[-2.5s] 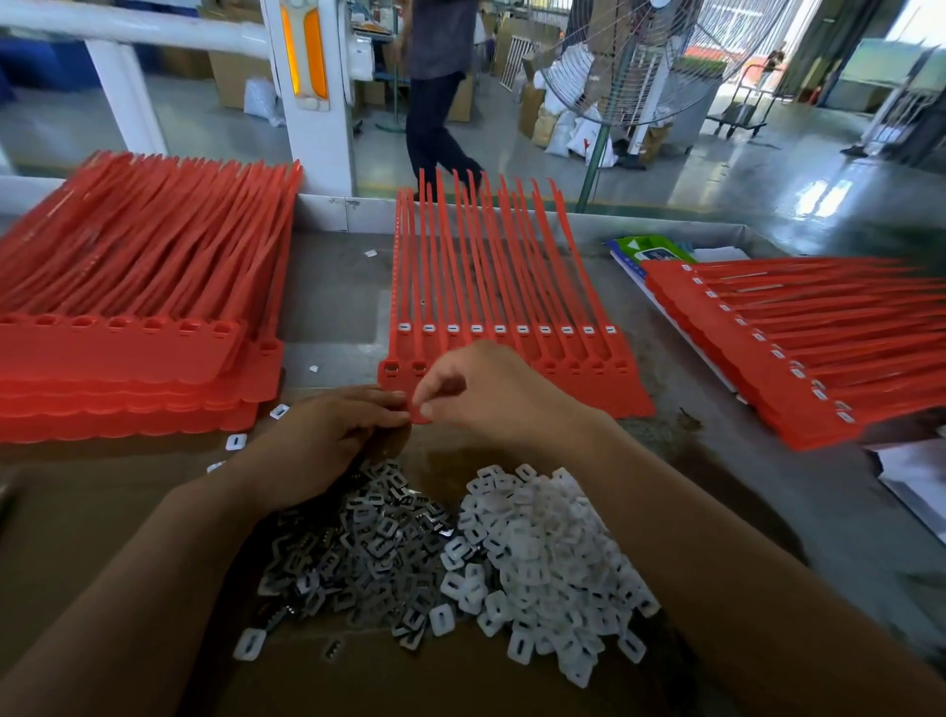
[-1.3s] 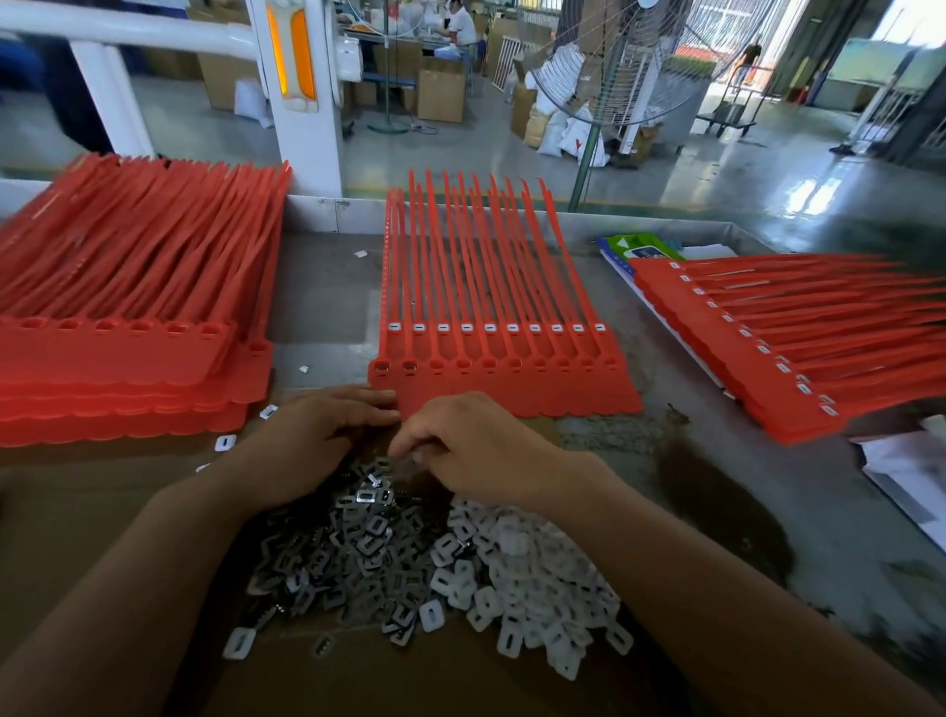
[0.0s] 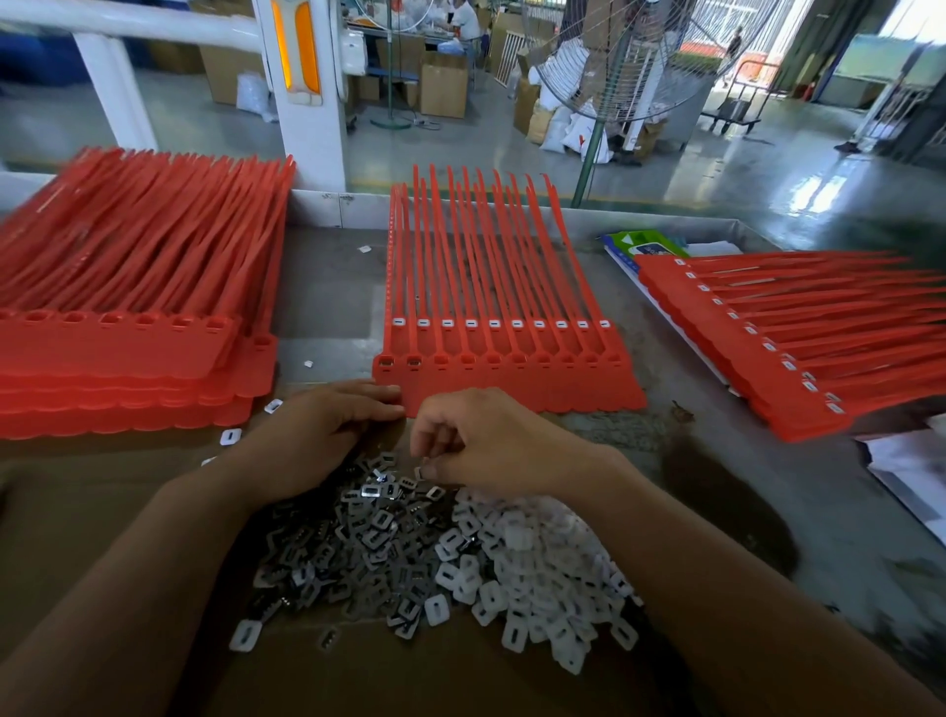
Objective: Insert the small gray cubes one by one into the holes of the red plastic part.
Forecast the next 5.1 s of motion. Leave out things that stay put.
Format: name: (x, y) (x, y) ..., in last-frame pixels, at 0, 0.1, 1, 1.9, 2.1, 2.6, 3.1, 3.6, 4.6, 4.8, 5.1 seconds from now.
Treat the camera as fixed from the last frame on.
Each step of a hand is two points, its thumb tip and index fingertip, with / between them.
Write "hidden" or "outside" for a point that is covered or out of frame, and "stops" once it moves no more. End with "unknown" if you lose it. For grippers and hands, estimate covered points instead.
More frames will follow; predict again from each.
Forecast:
small gray metal insert: hidden (424, 452) (442, 356) stops
small gray metal insert: hidden hidden hidden hidden hidden hidden hidden (423, 455) (468, 358) stops
right hand: (422, 465)/(408, 458) (425, 449)/(408, 447) (455, 350)/(455, 374) (447, 343)/(445, 339) (445, 351)/(440, 353) (424, 413)/(421, 405) (413, 467)/(400, 465) (425, 446)/(409, 450) (476, 351)/(476, 363) (473, 358)/(464, 354) (478, 356)/(469, 352)

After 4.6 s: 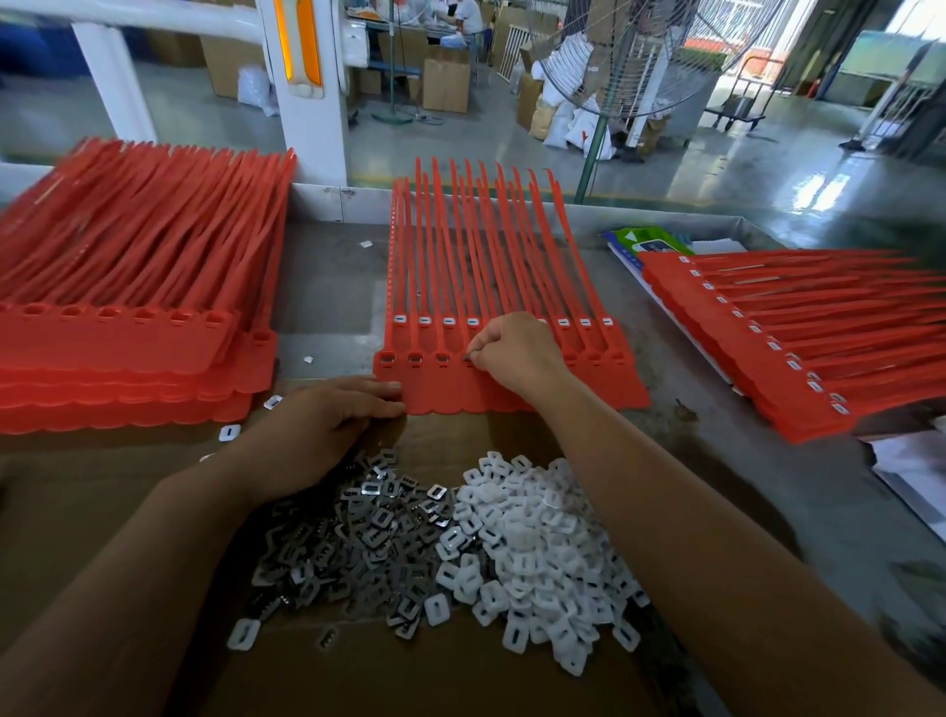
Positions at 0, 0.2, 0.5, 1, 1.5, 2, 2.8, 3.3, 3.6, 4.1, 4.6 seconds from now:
right hand: (477, 348)/(476, 360) (474, 356)/(465, 352) (478, 353)/(470, 349) (453, 363)/(449, 354) (398, 485)/(385, 467) (413, 442)/(393, 456) (504, 338)/(490, 342) (498, 349)/(484, 356) (496, 351)/(487, 350) (500, 352)/(491, 351) (496, 351)/(489, 343)

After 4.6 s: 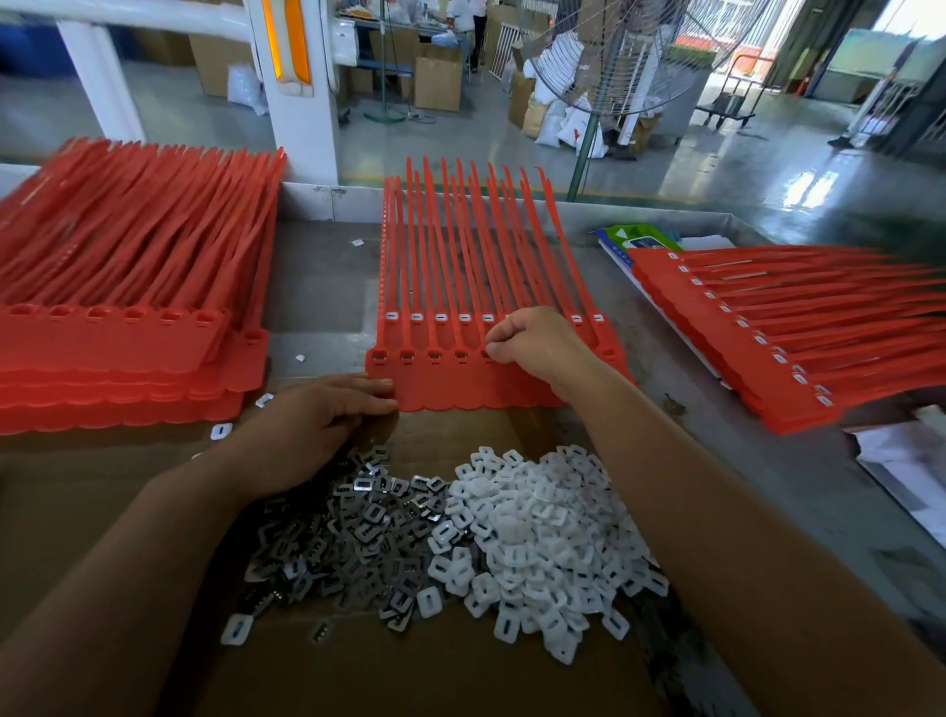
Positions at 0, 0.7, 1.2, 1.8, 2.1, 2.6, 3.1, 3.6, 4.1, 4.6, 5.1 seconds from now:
small gray metal insert: hidden hidden (431, 482) (494, 368) (519, 344) (509, 351) stops
right hand: (487, 348)/(481, 340) (426, 478)/(414, 471) (433, 476)/(424, 474) (492, 368)/(483, 359) (523, 341)/(509, 336) (517, 351)/(498, 348) (512, 354)/(500, 345) (512, 354)/(502, 343) (413, 461)/(401, 455) (402, 462)/(399, 445) (401, 451)/(395, 460)

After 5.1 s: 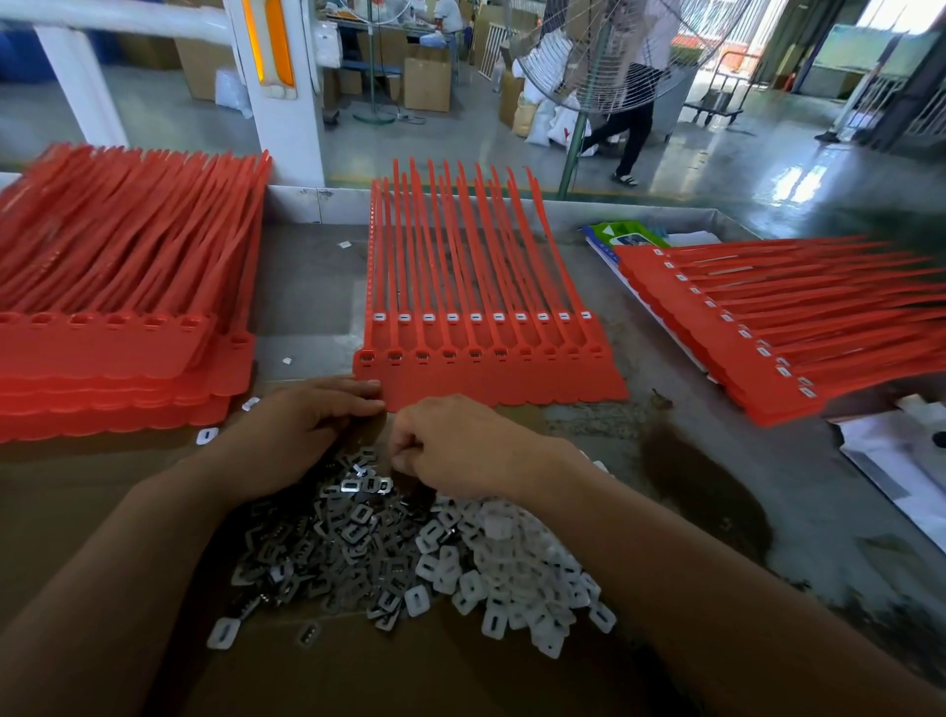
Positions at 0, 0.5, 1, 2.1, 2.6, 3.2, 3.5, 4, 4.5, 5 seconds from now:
small gray metal insert: hidden hidden hidden (422, 407) (534, 343) (525, 350) stops
right hand: (390, 451)/(385, 461) (384, 456)/(384, 451) (387, 459)/(392, 455) (411, 404)/(419, 410) (533, 336)/(527, 330) (524, 343)/(518, 349) (520, 349)/(523, 337) (523, 346)/(517, 343) (516, 340)/(510, 340) (412, 466)/(402, 459)

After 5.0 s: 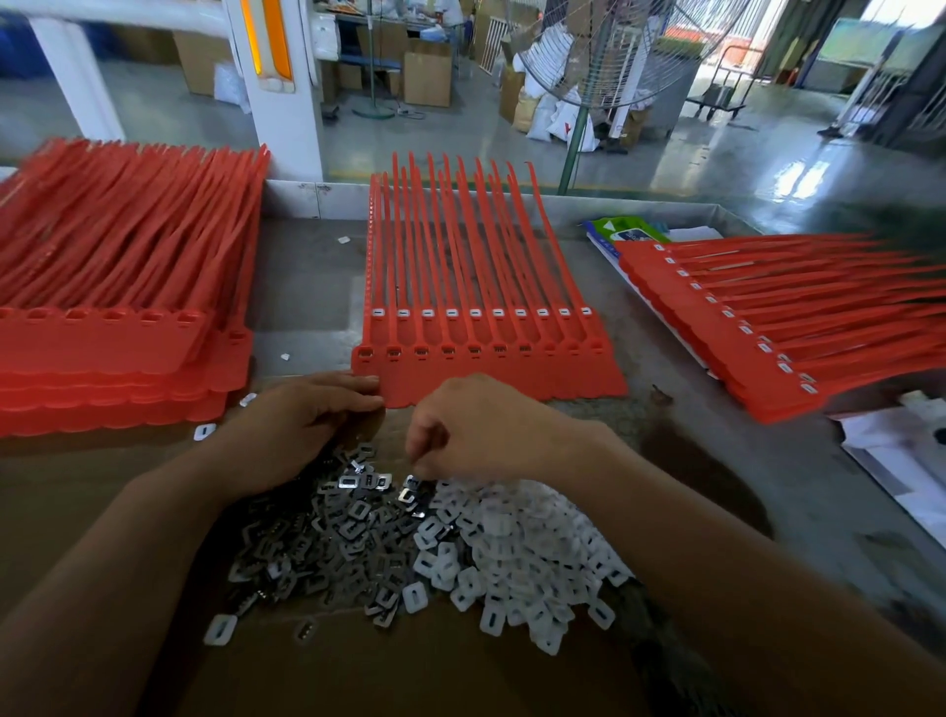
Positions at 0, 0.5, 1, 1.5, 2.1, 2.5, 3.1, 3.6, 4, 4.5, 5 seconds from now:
small gray metal insert: hidden hidden (449, 399) (554, 331) (549, 343) stops
small gray metal insert: hidden hidden hidden hidden hidden hidden hidden hidden hidden (405, 449) (447, 403)
right hand: (409, 462)/(400, 454) (416, 464)/(412, 465) (444, 390)/(441, 400) (553, 331)/(544, 338) (551, 338)/(546, 334) (548, 336)/(548, 330) (484, 358)/(480, 357) (397, 471)/(388, 473) (392, 477)/(387, 470) (400, 442)/(385, 440) (443, 398)/(440, 402)

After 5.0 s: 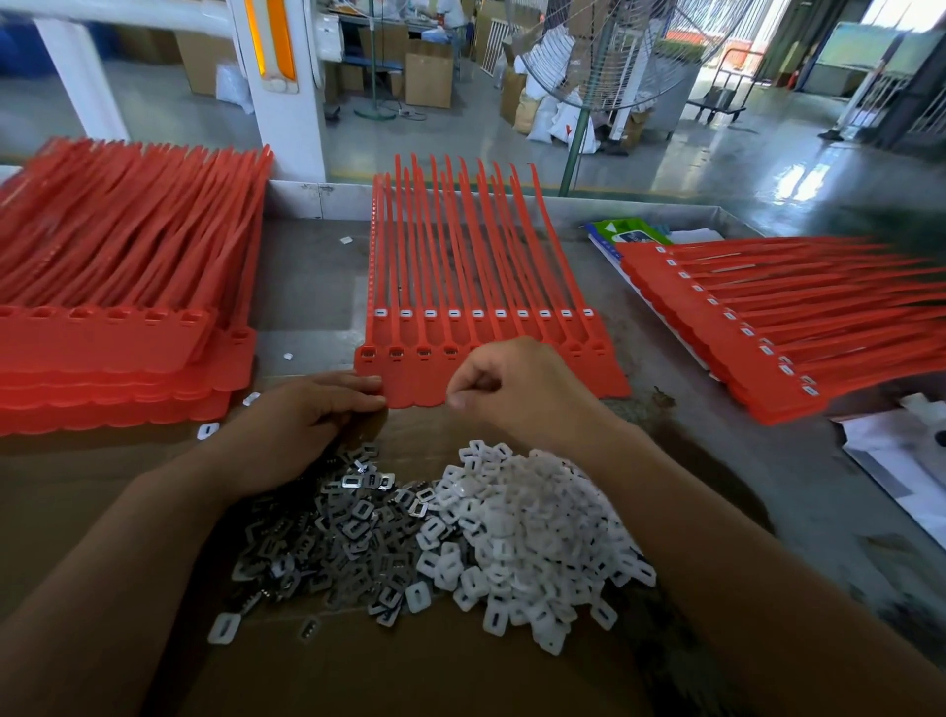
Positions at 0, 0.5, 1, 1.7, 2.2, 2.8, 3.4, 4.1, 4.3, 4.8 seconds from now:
small gray metal insert: (452, 401) (582, 337) (574, 346) stops
small gray metal insert: hidden hidden hidden hidden hidden (417, 489) (465, 396) (601, 338) stops
right hand: (447, 397)/(444, 401) (585, 334)/(571, 327) (575, 345)/(564, 341) (571, 347)/(569, 335) (487, 367)/(480, 358) (409, 478)/(406, 472) (458, 394)/(451, 394) (606, 331)/(596, 338) (607, 332)/(597, 339) (601, 341)/(600, 334)

